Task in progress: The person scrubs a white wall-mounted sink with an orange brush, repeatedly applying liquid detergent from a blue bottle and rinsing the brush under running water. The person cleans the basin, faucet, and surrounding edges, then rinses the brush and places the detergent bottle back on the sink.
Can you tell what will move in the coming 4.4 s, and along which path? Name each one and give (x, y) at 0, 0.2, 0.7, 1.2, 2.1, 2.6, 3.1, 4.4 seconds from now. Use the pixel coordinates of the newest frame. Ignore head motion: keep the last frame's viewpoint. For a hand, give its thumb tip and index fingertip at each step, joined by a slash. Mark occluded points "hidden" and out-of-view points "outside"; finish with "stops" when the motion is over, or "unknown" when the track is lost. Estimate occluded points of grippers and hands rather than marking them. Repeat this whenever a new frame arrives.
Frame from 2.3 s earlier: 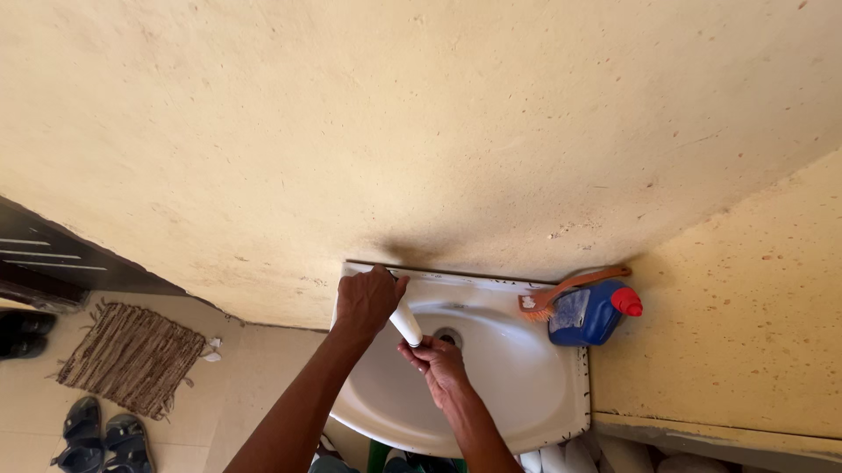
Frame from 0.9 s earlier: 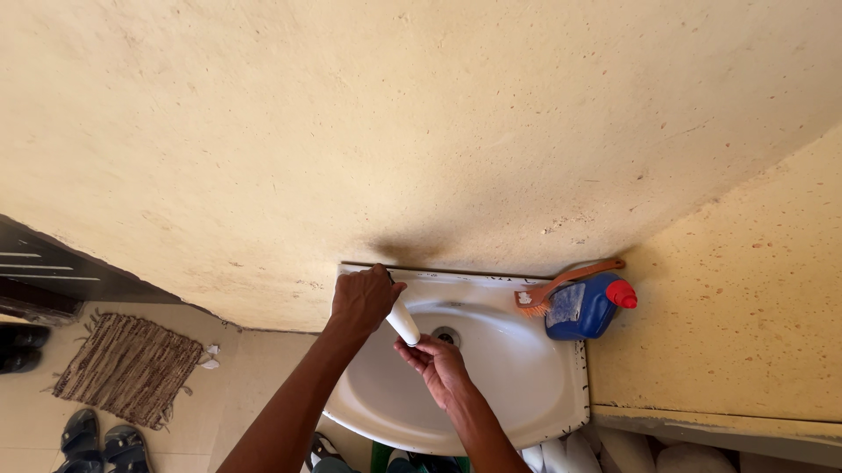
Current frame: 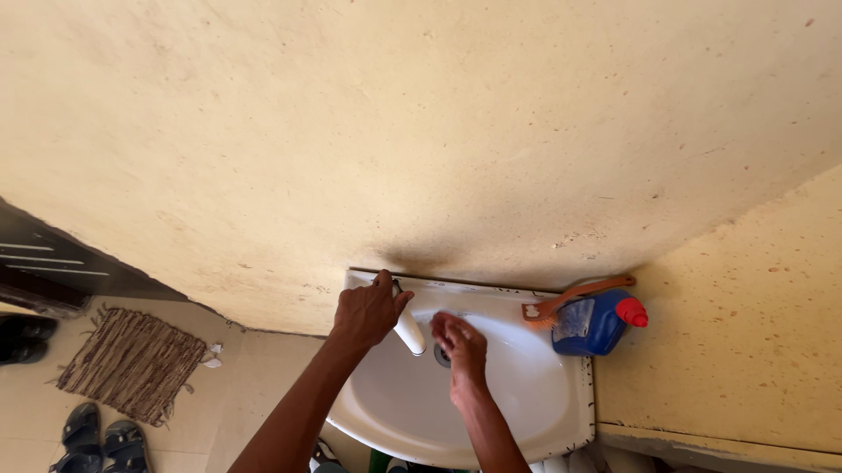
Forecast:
left hand: (409, 293)/(379, 288) (409, 287)/(379, 297) (411, 282)/(383, 308) (378, 303)/(393, 282) (392, 284)/(382, 292) (407, 288)/(404, 293) (406, 309)/(396, 290) (408, 301)/(387, 291)
right hand: (446, 317)/(436, 313) (429, 337)/(413, 342) (464, 334)/(444, 332) (436, 337)/(427, 341) (422, 277)/(408, 280) (433, 347)/(421, 348) (441, 307)/(430, 315) (453, 331)/(448, 325)

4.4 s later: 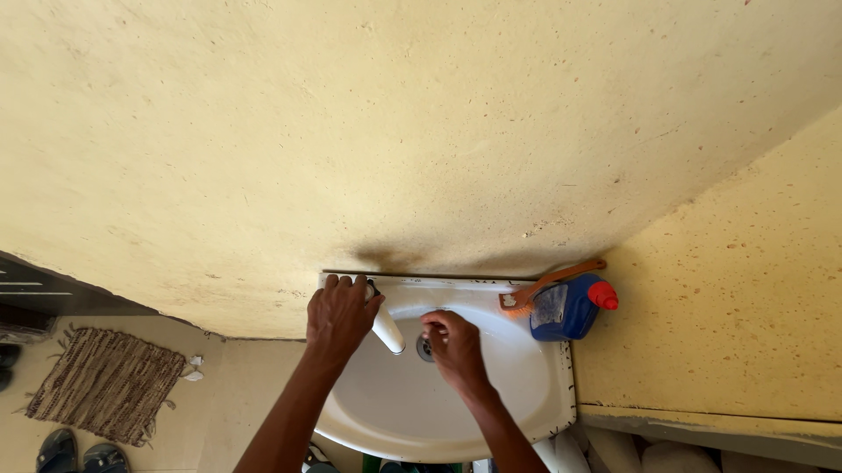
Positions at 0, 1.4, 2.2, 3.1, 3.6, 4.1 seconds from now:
orange scrub brush: (543, 282) (499, 278) (419, 357) (419, 359) (423, 360) (429, 367)
right hand: (429, 326)/(424, 320) (490, 287)/(495, 289) (425, 362)/(417, 356) (433, 375)/(419, 364) (433, 363)/(429, 353) (440, 366)/(434, 368)

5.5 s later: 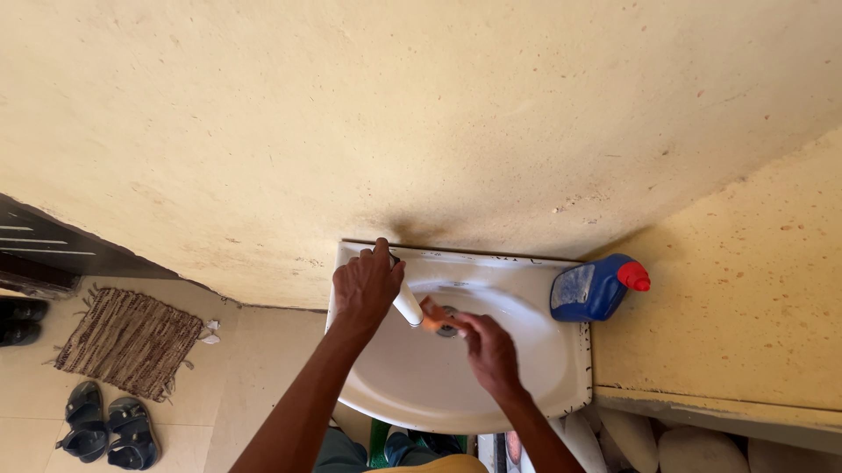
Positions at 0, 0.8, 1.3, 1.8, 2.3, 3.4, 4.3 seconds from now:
orange scrub brush: (455, 323) (454, 285) (443, 288) (485, 292) (521, 313) (566, 329) (537, 314)
blue detergent bottle with red cap: (595, 289) (595, 289) (595, 289) (595, 289) (595, 289) (470, 265) (429, 266)
left hand: (402, 265)/(379, 260) (396, 262)/(376, 273) (399, 263)/(373, 272) (397, 263)/(374, 273) (435, 246)/(429, 243) (438, 258)/(481, 247) (405, 268)/(444, 260)
right hand: (464, 330)/(460, 313) (460, 298)/(456, 284) (444, 300)/(441, 288) (486, 300)/(485, 290) (520, 323)/(523, 312) (568, 339)/(573, 330) (532, 320)/(535, 313)

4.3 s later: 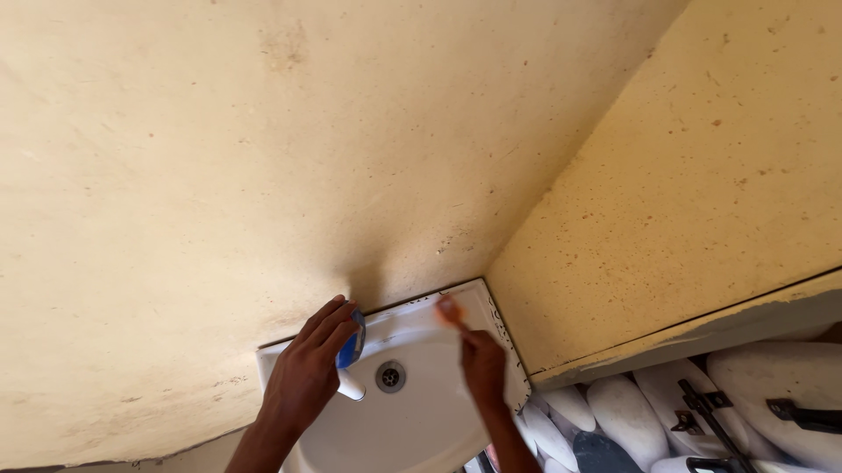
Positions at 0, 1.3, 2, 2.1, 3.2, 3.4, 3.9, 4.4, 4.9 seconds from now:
orange scrub brush: (464, 330) (471, 326) (481, 307) (485, 304) (450, 321) (468, 312) (436, 334) (433, 333) (411, 342)
blue detergent bottle with red cap: (346, 338) (358, 333) hidden hidden (360, 317) (350, 317) (301, 336) (257, 372) (270, 371)
left hand: (325, 349)/(357, 326) (346, 353)/(380, 337) (364, 326)/(403, 312) (359, 326)/(398, 311) (348, 326)/(376, 308) (332, 336)/(361, 310) (246, 350)/(247, 321) (231, 377)/(230, 356) (274, 371)/(253, 324)
right hand: (463, 337)/(463, 330) (470, 332)/(471, 322) (481, 313)/(481, 304) (486, 311)/(486, 302) (449, 326)/(448, 319) (466, 316)/(469, 310) (434, 337)/(437, 330) (431, 338)/(435, 332) (413, 349)/(416, 341)

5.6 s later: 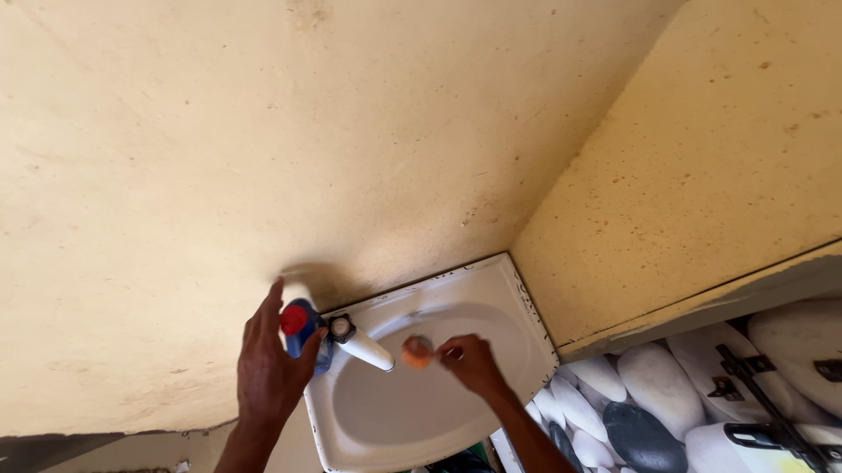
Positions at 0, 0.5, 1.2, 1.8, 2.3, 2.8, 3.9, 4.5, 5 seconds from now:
orange scrub brush: (439, 353) (421, 375) stops
blue detergent bottle with red cap: (304, 335) (299, 340) (293, 336) (317, 339) (309, 347) (322, 334) (309, 339) stops
left hand: (326, 336)/(275, 280) (306, 339)/(248, 289) (281, 332)/(255, 302) (335, 337)/(302, 300) (324, 344)/(295, 300) (344, 344)/(291, 298) (336, 350)/(275, 311) (373, 400)/(375, 381) (370, 394)/(373, 366)
right hand: (441, 360)/(441, 354) (423, 381)/(423, 372) (422, 383)/(422, 375) (424, 385)/(423, 375) (420, 386)/(419, 376) (423, 387)/(422, 376) (424, 386)/(423, 373) (431, 377)/(422, 374) (427, 383)/(422, 388)

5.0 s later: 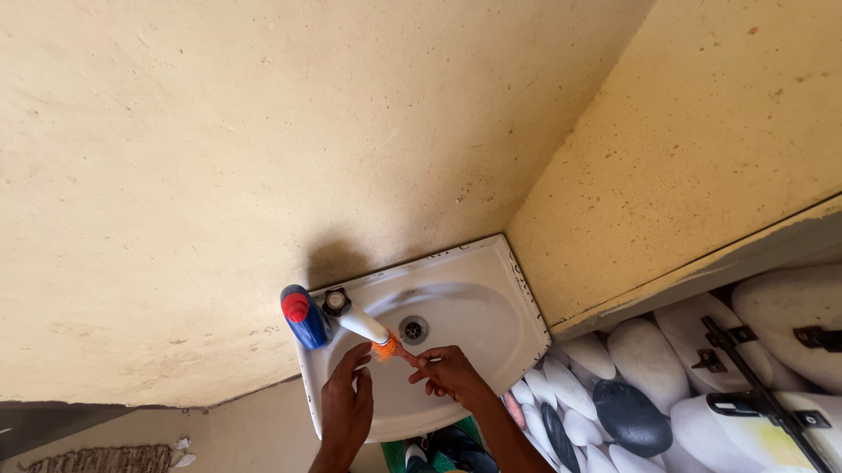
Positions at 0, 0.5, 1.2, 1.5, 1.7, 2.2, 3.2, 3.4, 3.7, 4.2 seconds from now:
orange scrub brush: (410, 359) (497, 283) (461, 283) (448, 285) (504, 267) (496, 265) (505, 258) (511, 260) (520, 282) (500, 274)
left hand: (362, 370)/(366, 344) (394, 342)/(398, 307) (380, 344)/(384, 314) (380, 343)/(386, 317) (377, 339)/(385, 317) (401, 315)/(407, 300) (421, 301)/(413, 315) (422, 304)/(414, 315) (420, 306)/(411, 318) (414, 312)/(406, 319)
right hand: (418, 363)/(413, 368) (497, 290)/(497, 281) (457, 288)/(454, 279) (446, 290)/(450, 297) (494, 273)/(497, 274) (493, 269)/(496, 263) (498, 263)/(502, 258) (504, 273)/(511, 255) (518, 287)/(519, 283) (497, 276)/(500, 274)

